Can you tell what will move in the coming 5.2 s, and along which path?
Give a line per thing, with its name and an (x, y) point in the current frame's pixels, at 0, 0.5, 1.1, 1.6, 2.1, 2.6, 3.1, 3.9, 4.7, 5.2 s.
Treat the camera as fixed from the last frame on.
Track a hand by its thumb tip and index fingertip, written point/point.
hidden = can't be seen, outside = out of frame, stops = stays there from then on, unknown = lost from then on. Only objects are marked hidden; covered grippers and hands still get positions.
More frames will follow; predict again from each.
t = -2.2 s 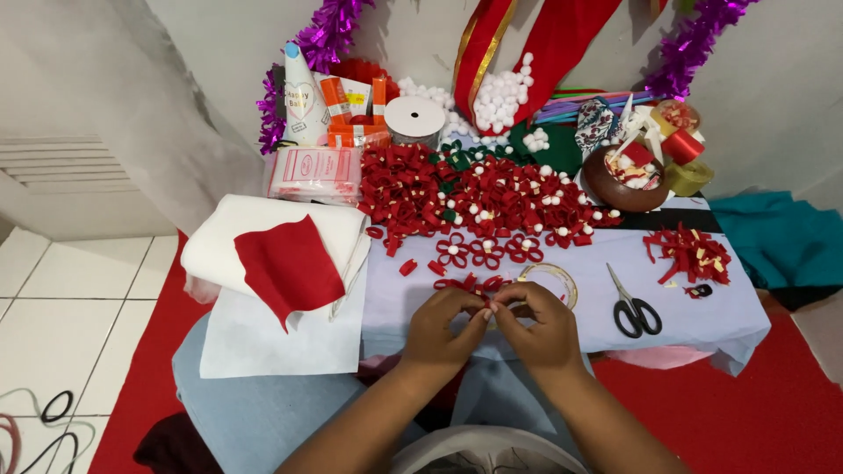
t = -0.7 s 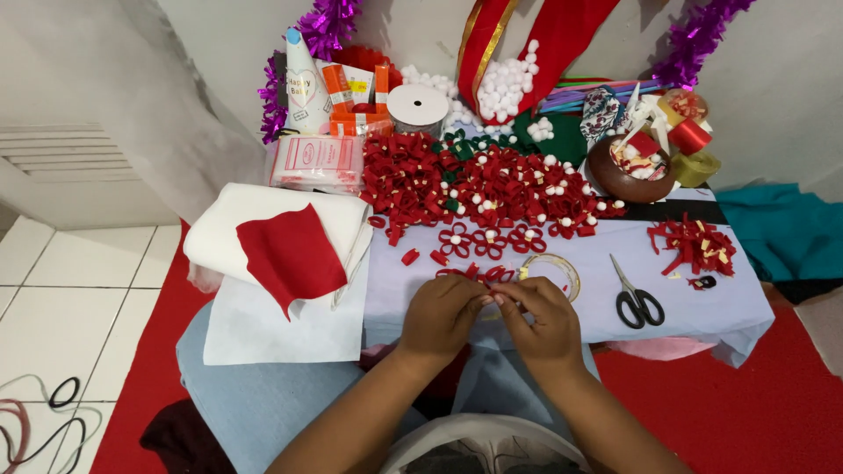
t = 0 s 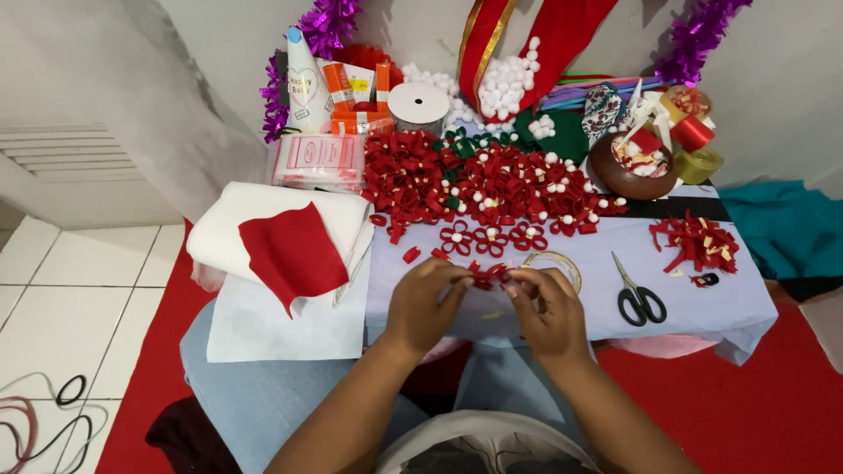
bunch of red felt loops: (485, 276) (485, 276) (485, 276) (485, 276) (485, 276) (479, 284) (471, 285) (428, 232) (410, 212) (410, 212)
left hand: (469, 281)/(471, 276) (436, 267)/(449, 246) (408, 264)/(420, 235) (429, 272)/(443, 242) (427, 271)/(441, 238) (446, 287)/(465, 261) (447, 286)/(467, 262) (399, 259)/(411, 216) (408, 283)/(418, 274) (406, 250)/(414, 236)
right hand: (511, 285)/(510, 275) (512, 349)/(507, 336) (511, 343)/(507, 333) (513, 339)/(510, 329) (514, 340)/(510, 330) (509, 353)/(506, 341) (474, 302)/(488, 263) (435, 234)/(432, 219) (514, 276)/(502, 273) (482, 260)/(468, 256)

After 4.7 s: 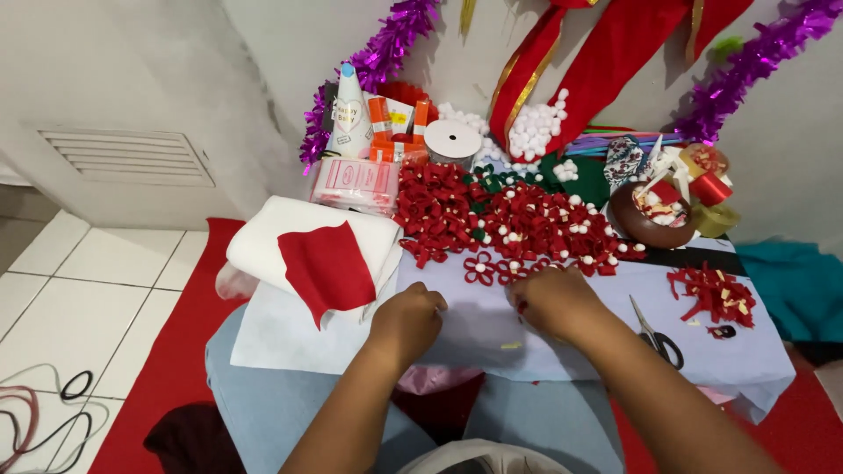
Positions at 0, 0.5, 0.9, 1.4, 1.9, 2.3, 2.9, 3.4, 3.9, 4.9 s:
black-handled scissors: (653, 338) (653, 338) (653, 338) (653, 338) (653, 338) (685, 341) (713, 354) (562, 403) (525, 409) (546, 398)
red felt sheet: (325, 270) (325, 270) (325, 270) (325, 270) (334, 262) (347, 237) (513, 318) (511, 320) (495, 346) (516, 344)
left hand: (428, 312)/(438, 304) (431, 280)/(439, 267) (412, 265)/(399, 224) (450, 290)/(470, 270) (370, 315)/(350, 257) (329, 270)/(333, 252) (498, 326)/(480, 294) (492, 333)/(489, 314) (454, 337)/(468, 348) (491, 349)/(494, 330)
right hand: (532, 314)/(519, 311) (503, 296)/(489, 290) (478, 219)/(472, 210) (464, 199)/(457, 188) (642, 299)/(642, 287) (682, 364)/(682, 337) (692, 370)/(702, 337) (543, 433)/(533, 377) (522, 438)/(511, 390) (537, 417)/(528, 379)

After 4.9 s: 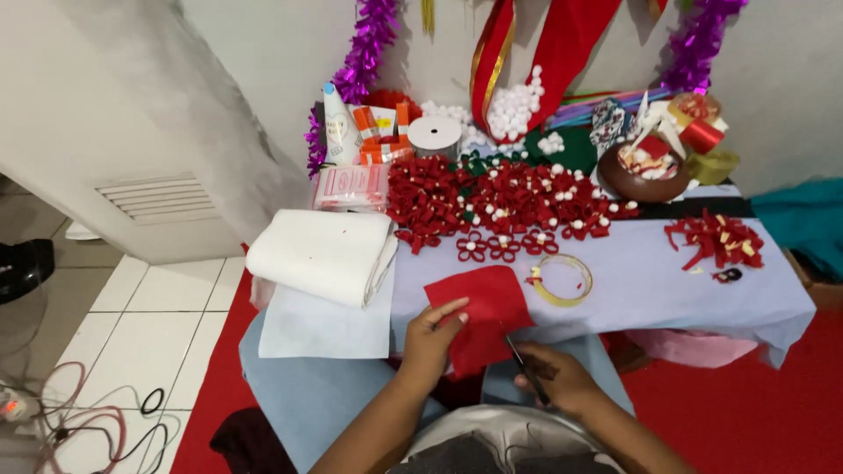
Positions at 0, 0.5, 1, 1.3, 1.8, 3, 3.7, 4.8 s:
red felt sheet: (479, 312) (475, 310) (444, 299) (426, 291) (428, 294) (431, 309) (435, 179) (462, 309)
thin red felt strip: hidden hidden hidden hidden hidden (447, 257) (421, 252) (421, 252)
left hand: (462, 320)/(465, 303) (472, 340)/(473, 319) (447, 324)/(433, 285) (461, 344)/(425, 287) (418, 306)/(420, 296) (445, 329)/(448, 305) (430, 177)/(429, 149) (442, 327)/(439, 300)
right hand: (519, 384)/(511, 350) (513, 361)/(505, 351) (523, 365)/(514, 346) (516, 377)/(506, 348) (510, 377)/(507, 352) (508, 374)/(505, 352) (507, 376)/(503, 351) (504, 382)/(506, 363)

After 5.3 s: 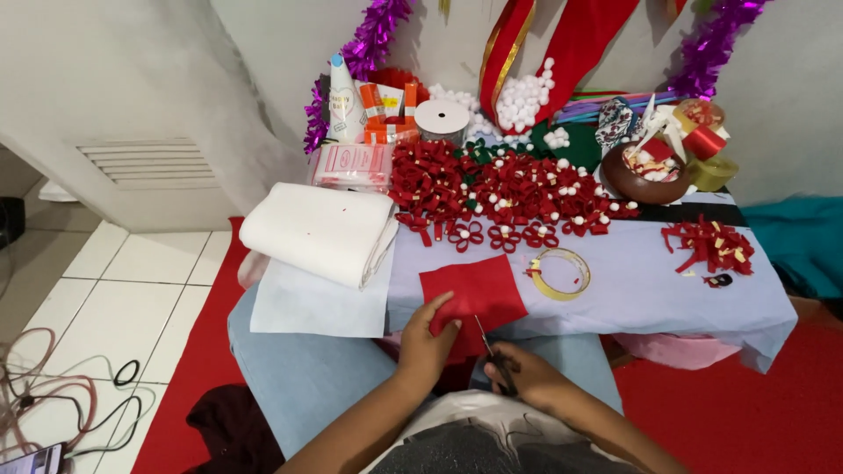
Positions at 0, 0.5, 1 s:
red felt sheet: (472, 299) (478, 304) (451, 295)
left hand: (456, 327)/(451, 296) (460, 335)/(468, 310) (423, 295)/(444, 265)
right hand: (486, 364)/(483, 362) (502, 364)/(495, 367) (498, 385)/(485, 368)

